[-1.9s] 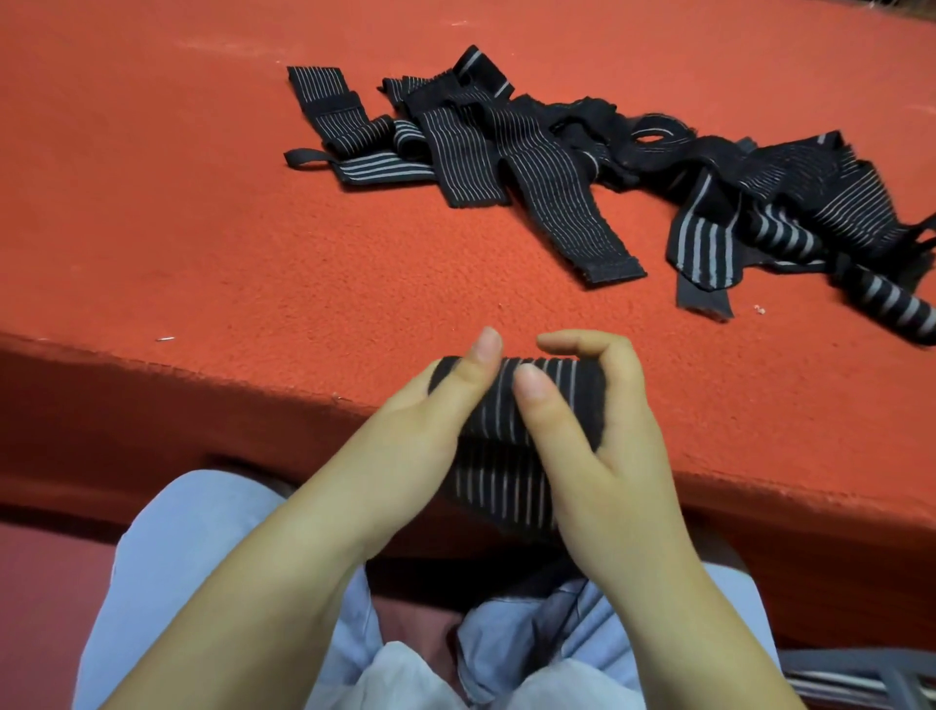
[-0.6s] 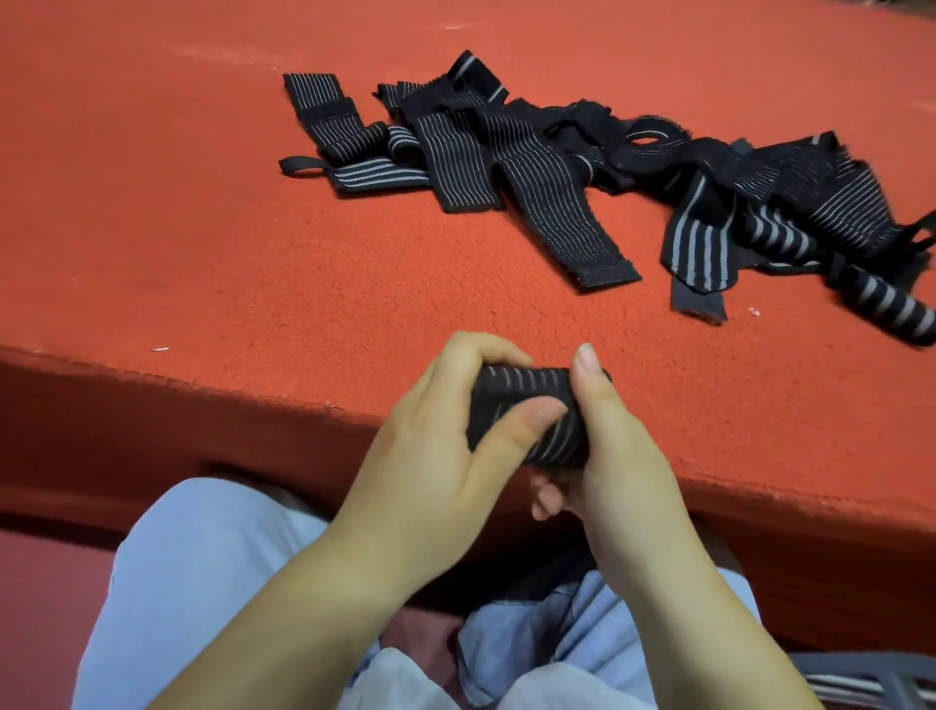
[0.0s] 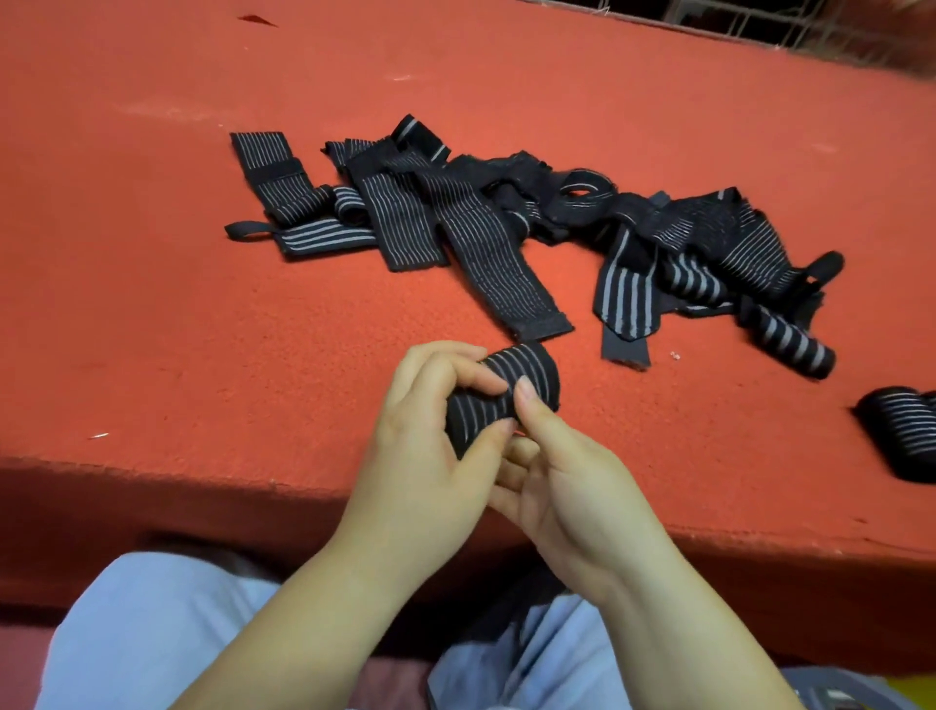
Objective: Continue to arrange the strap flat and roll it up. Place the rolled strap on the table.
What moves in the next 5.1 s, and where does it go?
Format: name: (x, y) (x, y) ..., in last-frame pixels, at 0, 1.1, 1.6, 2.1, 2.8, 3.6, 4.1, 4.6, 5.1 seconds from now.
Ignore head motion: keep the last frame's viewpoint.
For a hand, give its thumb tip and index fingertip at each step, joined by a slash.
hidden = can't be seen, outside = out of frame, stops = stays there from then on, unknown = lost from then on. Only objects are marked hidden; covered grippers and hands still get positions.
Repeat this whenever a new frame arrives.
black thin-striped elastic strap: (502, 392) (874, 403) (870, 421) (859, 425) stops
black thin-striped elastic strap: (488, 256) (488, 256) (488, 256) (488, 256) (487, 235) (518, 243) (629, 209) (529, 378) (556, 399)
left hand: (505, 422)/(505, 389) (860, 426)/(848, 407) (866, 443)/(889, 430) (823, 397)/(819, 382) (487, 282)/(495, 271) (535, 258)/(551, 252) (530, 299)/(541, 296) (354, 347)/(333, 332) (526, 396)/(501, 368)
right hand: (512, 387)/(459, 397) (885, 388)/(890, 395) (875, 411)/outside (843, 366)/(864, 351) (520, 289)/(533, 274) (529, 215)/(501, 269) (642, 183)/(636, 172) unknown

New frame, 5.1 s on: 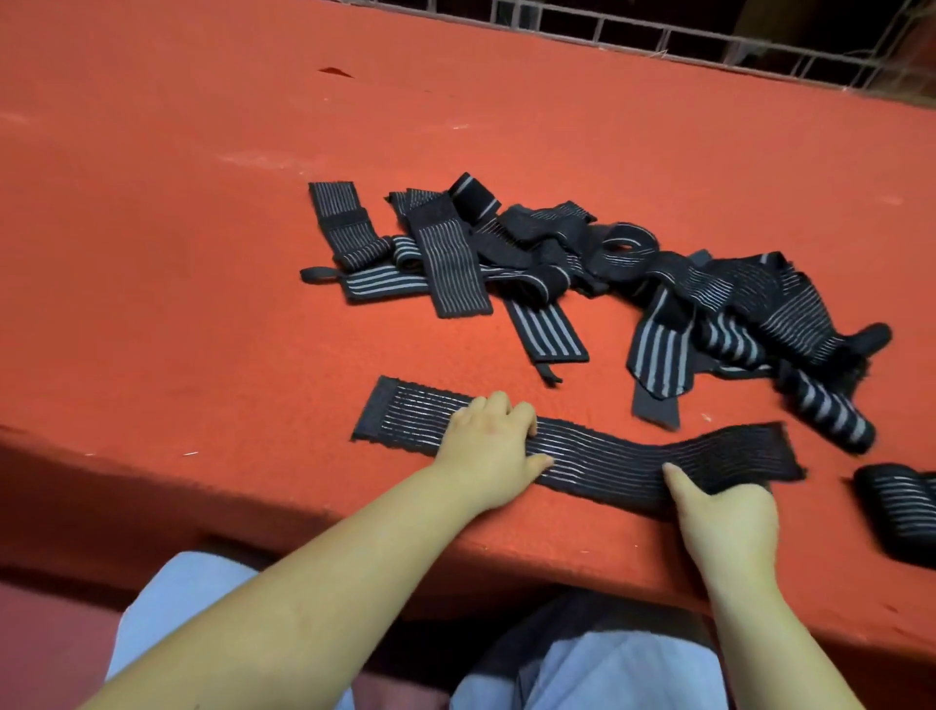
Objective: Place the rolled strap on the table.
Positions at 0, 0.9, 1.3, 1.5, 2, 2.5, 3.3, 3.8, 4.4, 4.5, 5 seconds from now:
black thin-striped elastic strap: (582, 458) (572, 435) stops
black thin-striped strap with velcro patch: (446, 256) (446, 256) (446, 256) (441, 241) (467, 235) (545, 299) (591, 368) (597, 377) (620, 375) (621, 385) (496, 427)
black wide-striped strap with thumb loop: (385, 281) (385, 281) (385, 281) (385, 281) (385, 281) (390, 293) (481, 332) (443, 316) (423, 325) stops
left hand: (555, 449)/(533, 419) (480, 343)/(469, 333) (453, 294)/(443, 288) (451, 271)/(454, 278) (500, 294)/(506, 293) (486, 259)/(499, 245) (486, 333)/(492, 332) (407, 324)/(400, 326) (553, 365)/(576, 412) (537, 377)/(548, 385) (400, 386)/(399, 404)
right hand: (668, 465)/(698, 464) (544, 356)/(541, 338) (477, 301)/(490, 286) (471, 283)/(473, 280) (495, 270)/(497, 256) (613, 294)/(601, 298) (606, 389)/(626, 382) (622, 390)/(617, 346) (633, 367)/(601, 354) (634, 383)/(603, 357) (530, 405)/(533, 404)

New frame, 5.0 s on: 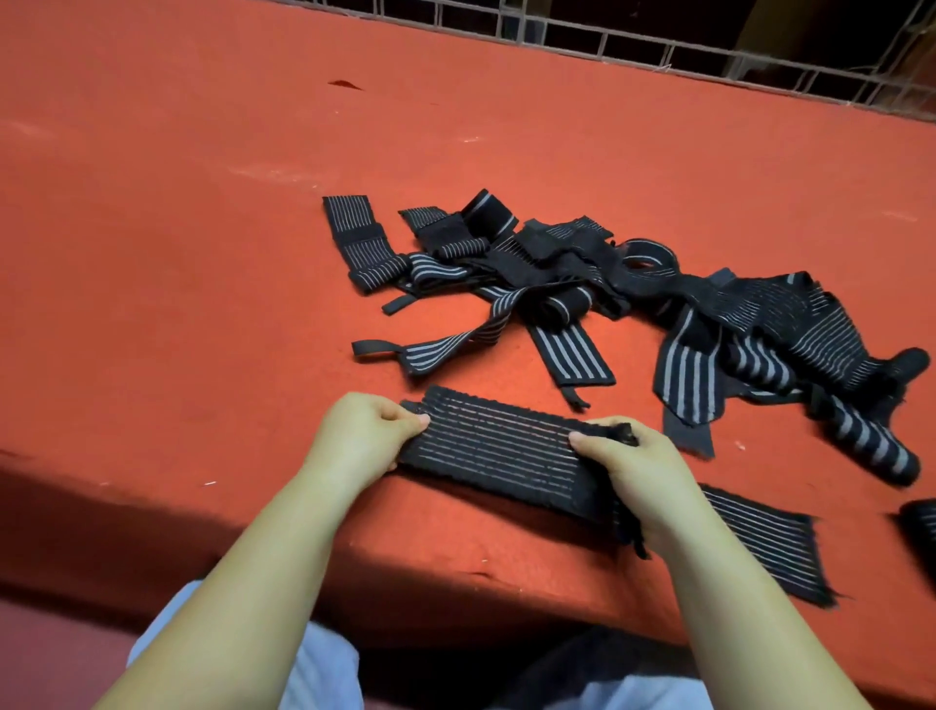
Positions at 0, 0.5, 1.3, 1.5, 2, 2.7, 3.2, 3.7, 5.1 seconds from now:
black thin-striped elastic strap: (746, 536) (746, 536) (746, 536) (746, 536) (746, 536) (746, 536) (624, 676) (571, 636) (551, 635)
black thin-striped strap with velcro patch: (526, 457) (502, 459) (531, 468) (560, 465) (580, 482) (565, 474) (545, 551) (535, 561) (535, 566)
left hand: (428, 414)/(428, 433) (408, 424)/(392, 438) (398, 427)/(378, 436) (399, 427)/(379, 436) (574, 454)/(557, 451) (453, 407)/(436, 394) (477, 387)/(466, 398) (557, 444)/(541, 460) (536, 480)/(536, 468)
right hand: (565, 436)/(569, 436) (536, 432)/(543, 435) (581, 456)/(606, 446) (642, 455)/(666, 446) (661, 477)/(686, 472) (640, 459)/(647, 442) (578, 573)/(613, 584) (560, 466)/(579, 544) (572, 446)/(534, 476)

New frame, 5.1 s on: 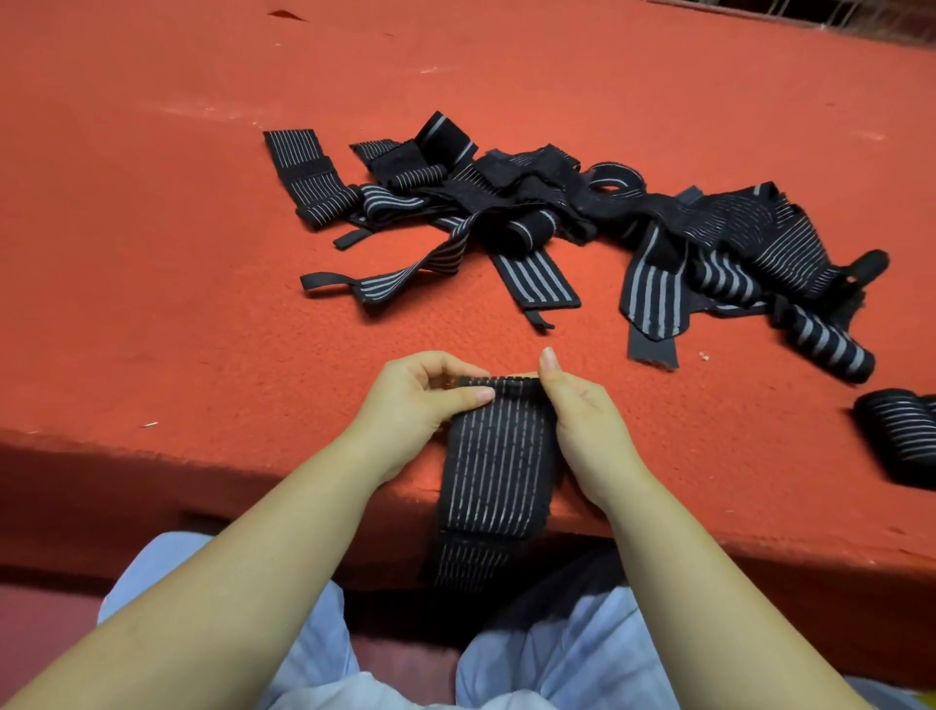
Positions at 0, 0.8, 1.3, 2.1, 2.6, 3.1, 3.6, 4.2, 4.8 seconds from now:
black thin-striped elastic strap: (490, 512) (495, 519) (491, 512) (478, 482) (480, 472) (490, 464) (500, 497) (519, 537) (497, 537)
black thin-striped strap with velcro patch: (494, 476) (494, 482) (497, 481) (490, 455) (490, 446) (499, 440) (511, 460) (526, 483) (507, 487)
left hand: (493, 395)/(492, 382) (479, 407)/(489, 389) (477, 398)/(482, 376) (464, 398)/(488, 365) (466, 394)/(479, 365) (483, 388)/(495, 352) (514, 406)/(513, 401) (531, 460)/(505, 436) (531, 445)/(519, 441)
right hand: (528, 357)/(492, 392) (512, 377)/(504, 391) (527, 372)/(508, 392) (522, 389)/(515, 371) (527, 376)/(504, 383) (532, 411)/(511, 373) (549, 408)/(520, 364) (578, 367)/(503, 394) (546, 421)/(529, 449)

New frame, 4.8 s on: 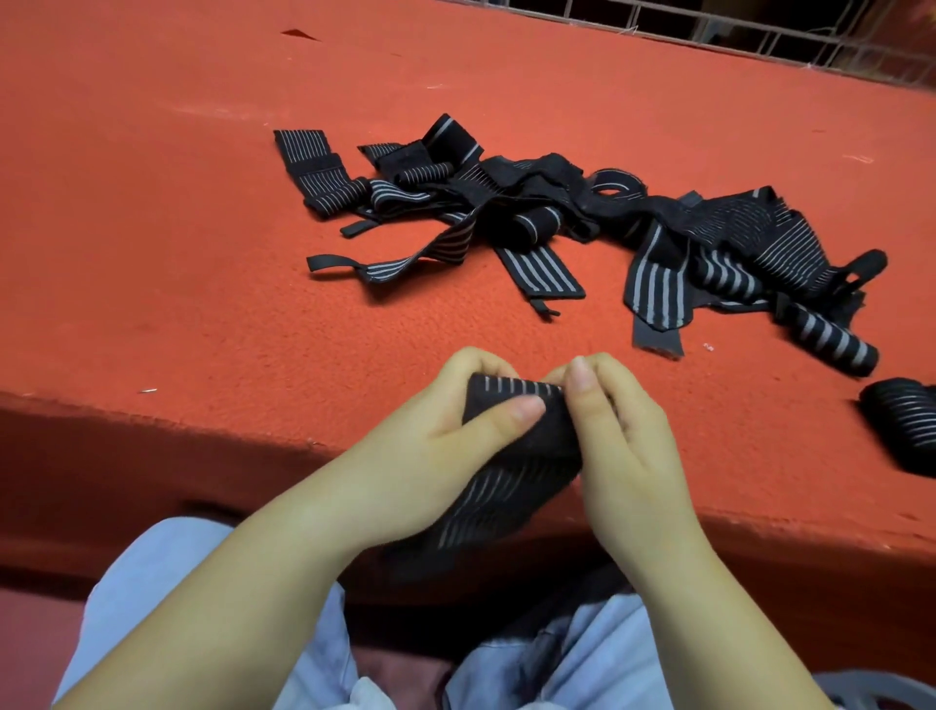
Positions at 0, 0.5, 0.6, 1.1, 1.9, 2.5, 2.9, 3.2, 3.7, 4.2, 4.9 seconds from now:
black thin-striped elastic strap: (519, 447) (530, 459) (527, 460) (530, 465) (534, 475) (547, 476) (532, 446) (534, 450) (544, 458) (531, 450) (523, 447)
black thin-striped strap with velcro patch: (519, 439) (530, 452) (527, 453) (530, 458) (534, 468) (547, 468) (532, 446) (534, 450) (544, 458) (531, 450) (523, 447)
left hand: (546, 390)/(532, 395) (545, 408)/(528, 390) (547, 414)/(520, 395) (554, 414)/(537, 398) (561, 425)/(502, 426) (582, 442)/(530, 426) (552, 398)/(531, 424) (540, 457)/(532, 409) (550, 430)/(502, 325) (577, 448)/(469, 291) (592, 459)/(563, 423)
right hand: (561, 368)/(540, 409) (559, 348)/(572, 443) (572, 360)/(560, 437) (564, 367)/(545, 424) (521, 401)/(484, 445) (547, 370)/(500, 446) (549, 401)/(545, 432) (549, 384)/(553, 442) (565, 432)/(553, 362) (553, 398)/(511, 432) (591, 388)/(552, 455)

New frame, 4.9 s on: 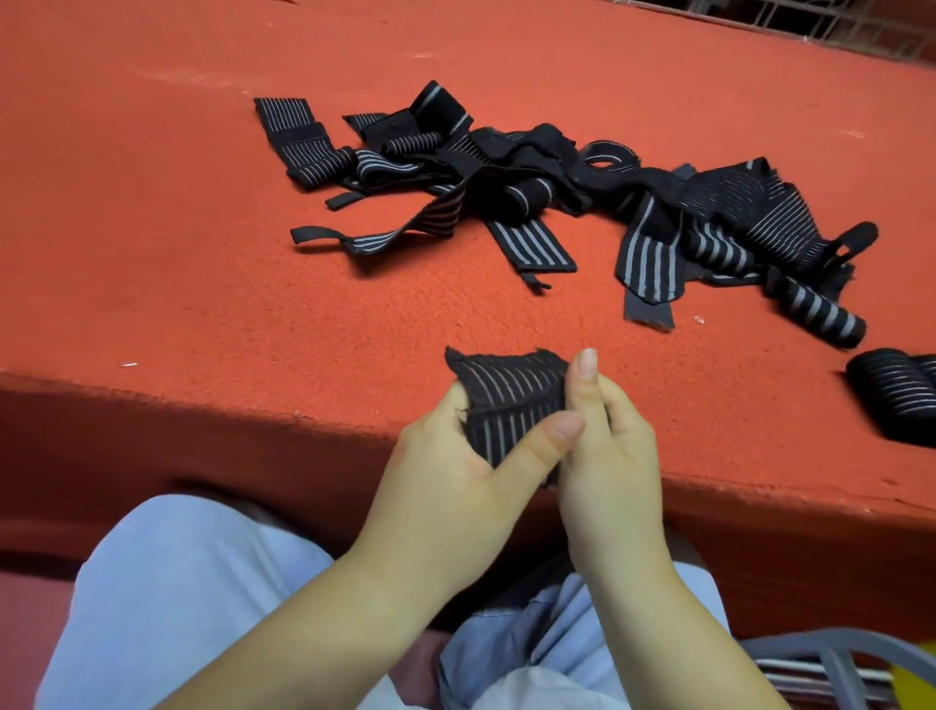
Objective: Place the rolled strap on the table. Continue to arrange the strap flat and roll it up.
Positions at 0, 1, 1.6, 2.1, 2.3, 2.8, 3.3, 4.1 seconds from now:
black thin-striped elastic strap: (512, 413) (514, 417) (496, 436) (522, 361) (580, 329) (841, 275) outside outside
black thin-striped strap with velcro patch: (512, 413) (514, 417) (496, 436) (522, 361) (580, 329) (841, 275) outside outside
left hand: (581, 421)/(552, 389) (539, 394)/(484, 412) (532, 401)/(494, 403) (536, 379)/(521, 342) (588, 373)/(583, 340) (802, 281)/(791, 287) outside (922, 323)/(934, 315)
right hand: (580, 352)/(541, 422) (532, 374)/(484, 410) (521, 368)/(514, 420) (553, 346)/(486, 385) (574, 305)/(545, 322) (832, 242)/(834, 276) outside outside

